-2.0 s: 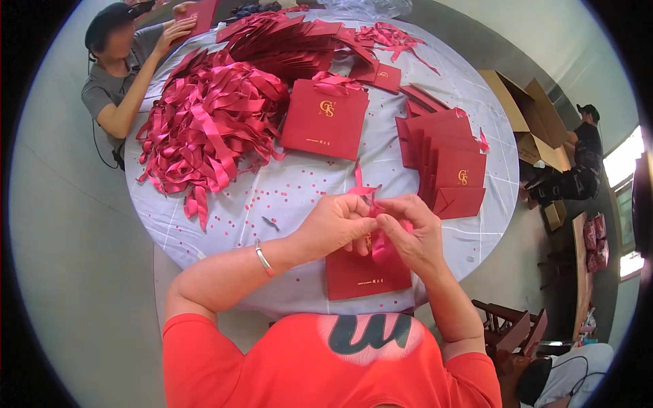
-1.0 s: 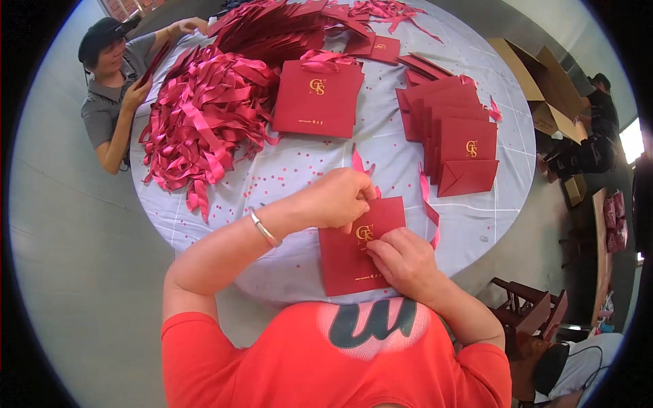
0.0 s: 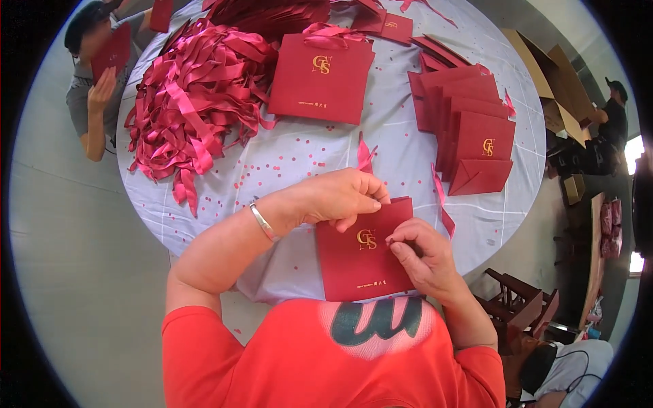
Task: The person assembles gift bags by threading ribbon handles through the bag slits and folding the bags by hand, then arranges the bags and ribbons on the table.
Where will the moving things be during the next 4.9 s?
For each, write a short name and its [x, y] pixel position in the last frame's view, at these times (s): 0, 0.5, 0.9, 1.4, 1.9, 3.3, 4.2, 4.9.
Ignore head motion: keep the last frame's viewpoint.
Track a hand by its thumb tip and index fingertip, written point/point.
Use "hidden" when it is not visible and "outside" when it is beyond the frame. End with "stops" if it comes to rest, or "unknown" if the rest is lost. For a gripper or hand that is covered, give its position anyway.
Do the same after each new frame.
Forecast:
red gift bag with gold logo: [367, 251] [369, 255] [368, 256] [367, 256] [367, 255] [368, 258] [368, 263] [367, 267]
pink satin ribbon: [449, 224] [423, 252] [422, 252] [427, 251] [415, 267] [443, 210] [416, 267] [424, 267]
left hand: [381, 206]/[384, 210] [382, 210]/[386, 215] [384, 216]/[388, 220] [380, 212]/[380, 215] [378, 209]/[379, 212] [375, 213]/[376, 216] [375, 217]/[375, 218] [387, 231]/[380, 224]
right hand: [393, 245]/[394, 239] [404, 211]/[403, 210] [399, 210]/[398, 209] [412, 206]/[408, 204] [409, 236]/[416, 229] [399, 225]/[402, 224] [392, 221]/[401, 214] [389, 213]/[388, 204]

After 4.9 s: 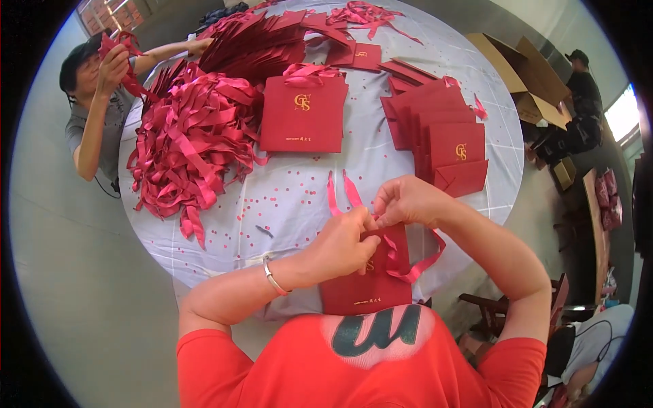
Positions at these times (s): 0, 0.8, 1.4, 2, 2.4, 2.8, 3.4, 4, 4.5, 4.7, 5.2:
pink satin ribbon: [419, 269] [412, 247] [414, 245] [416, 246] [415, 246] [411, 246] [428, 254] [430, 265] [378, 259] stops
pink satin ribbon handle: [352, 194] [352, 194] [373, 194] [364, 196] [364, 196] [364, 196] [364, 196] [364, 196] [366, 192] [368, 191] [380, 192]
left hand: [379, 241]/[372, 236] [383, 234]/[376, 238] [384, 234]/[377, 233] [386, 235]/[380, 234] [384, 235]/[379, 238] [384, 235]/[377, 238] [382, 234]/[373, 240] [384, 235]/[381, 223] [383, 234]/[376, 224] [384, 233]/[375, 223] [385, 234]/[374, 229]
right hand: [379, 225]/[377, 218] [391, 191]/[393, 192] [371, 167]/[377, 165] [375, 179]/[390, 180] [373, 168]/[381, 174] [384, 177]/[388, 178] [416, 263]/[428, 252] [458, 239]/[438, 231] [360, 172]/[378, 173] [361, 169]/[375, 173] [381, 160]/[384, 150]

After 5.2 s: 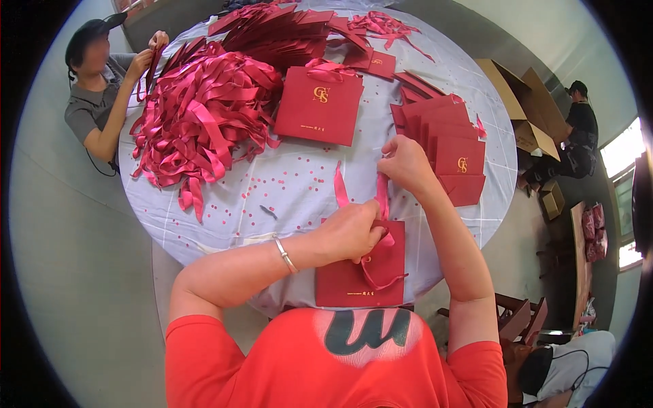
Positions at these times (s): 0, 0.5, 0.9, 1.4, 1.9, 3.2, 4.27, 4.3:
pink satin ribbon: [372, 253] [371, 254] [371, 253] [371, 254] [369, 256] [402, 208] [391, 253] [393, 252]
left hand: [382, 230]/[371, 225] [382, 231]/[373, 228] [383, 231]/[372, 230] [382, 230]/[372, 231] [380, 231]/[372, 232] [381, 228]/[373, 233] [347, 221]/[361, 219] [346, 221]/[359, 220]
right hand: [384, 162]/[387, 154] [386, 161]/[393, 159] [386, 169]/[392, 159] [385, 172]/[392, 160] [385, 168]/[391, 152] [410, 194]/[405, 193] [385, 227]/[388, 221] [387, 226]/[390, 221]

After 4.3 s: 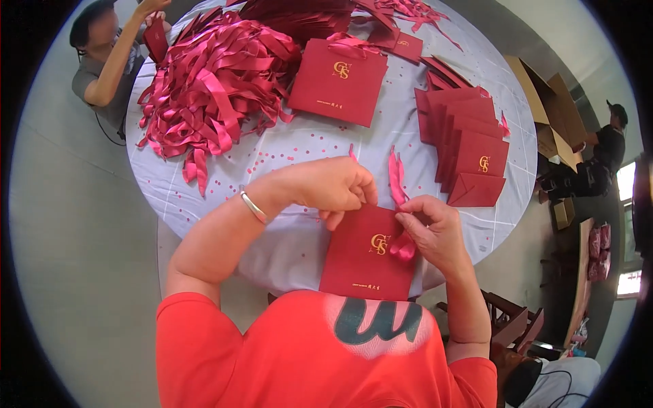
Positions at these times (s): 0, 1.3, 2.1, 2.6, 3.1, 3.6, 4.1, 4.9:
pink satin ribbon: [403, 245] [400, 252] [397, 252] [398, 250] [396, 258] [389, 253] [410, 194] [403, 196]
left hand: [357, 207]/[371, 207] [372, 220]/[377, 223] [379, 224]/[377, 226] [376, 225]/[371, 226] [373, 236]/[374, 222] [376, 235]/[375, 220] [371, 229]/[375, 217] [349, 210]/[360, 213]
right hand: [400, 217]/[403, 212] [396, 221]/[399, 212] [394, 223]/[396, 213] [397, 223]/[400, 212] [394, 228]/[399, 219] [387, 229]/[394, 228] [387, 232]/[391, 231] [365, 221]/[373, 215]

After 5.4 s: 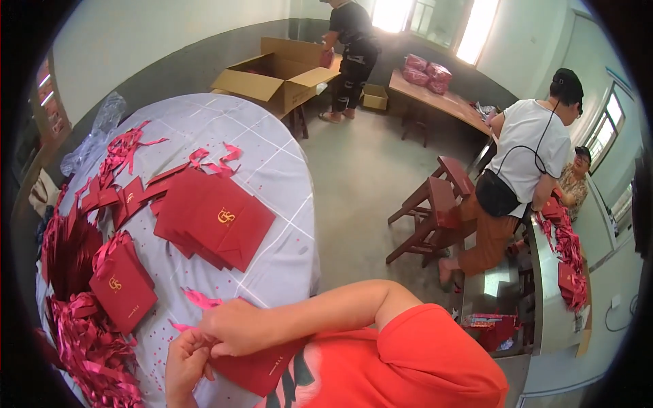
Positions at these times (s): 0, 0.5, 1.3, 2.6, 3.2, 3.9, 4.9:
red gift bag with gold logo: [255, 357] [247, 352] [247, 351] [255, 346] [250, 352] [254, 348] [222, 341]
pink satin ribbon: [233, 324] [255, 348] [260, 349] [229, 328] [226, 335] [231, 328] [197, 317]
pink satin ribbon handle: [200, 299] [200, 299] [200, 299] [203, 305] [201, 306] [200, 309] [181, 302]
left hand: [207, 348]/[212, 340] [227, 345]/[221, 338] [225, 345]/[218, 340] [217, 325]/[213, 340] [192, 306]/[194, 304] [207, 317]/[197, 318] [185, 313]/[171, 300]
right hand: [216, 345]/[218, 337] [228, 330]/[220, 334] [221, 330]/[209, 324] [240, 310]/[239, 302] [240, 321]/[235, 311] [224, 306]/[232, 297] [211, 295]/[215, 292]

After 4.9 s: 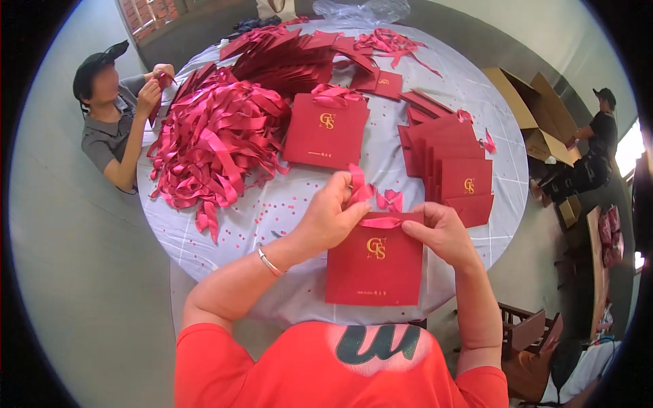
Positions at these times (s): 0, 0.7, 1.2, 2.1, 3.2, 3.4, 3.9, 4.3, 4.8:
red gift bag with gold logo: [374, 258] [327, 140] [322, 141] [328, 166] stops
pink satin ribbon: [381, 222] [335, 110] [327, 113] [333, 134] stops
pink satin ribbon handle: [377, 198] [338, 96] [330, 96] stops
red gift bag with folded base: [467, 192] [467, 192] [467, 192] [467, 195] [396, 272] [397, 271] [398, 272] [393, 275] [385, 280]
pink satin ribbon: [464, 116] [464, 116] [464, 116] [464, 116] [464, 116] [464, 116] [481, 136] [531, 182] [479, 259]
left hand: [365, 207]/[364, 185] [314, 167]/[290, 137] [309, 167]/[287, 142] [327, 187]/[316, 151] [374, 251]/[385, 234] [377, 259]/[389, 239] [377, 263]/[388, 241] [376, 268]/[387, 246] [379, 260]/[388, 236]
right hand: [405, 220]/[405, 220] [353, 121]/[372, 114] [339, 128]/[359, 111] [454, 217]/[474, 186] [422, 230]/[430, 219] [489, 166]/[492, 164] [505, 158]/[506, 161] [565, 192]/[566, 188] [400, 269]/[408, 263]

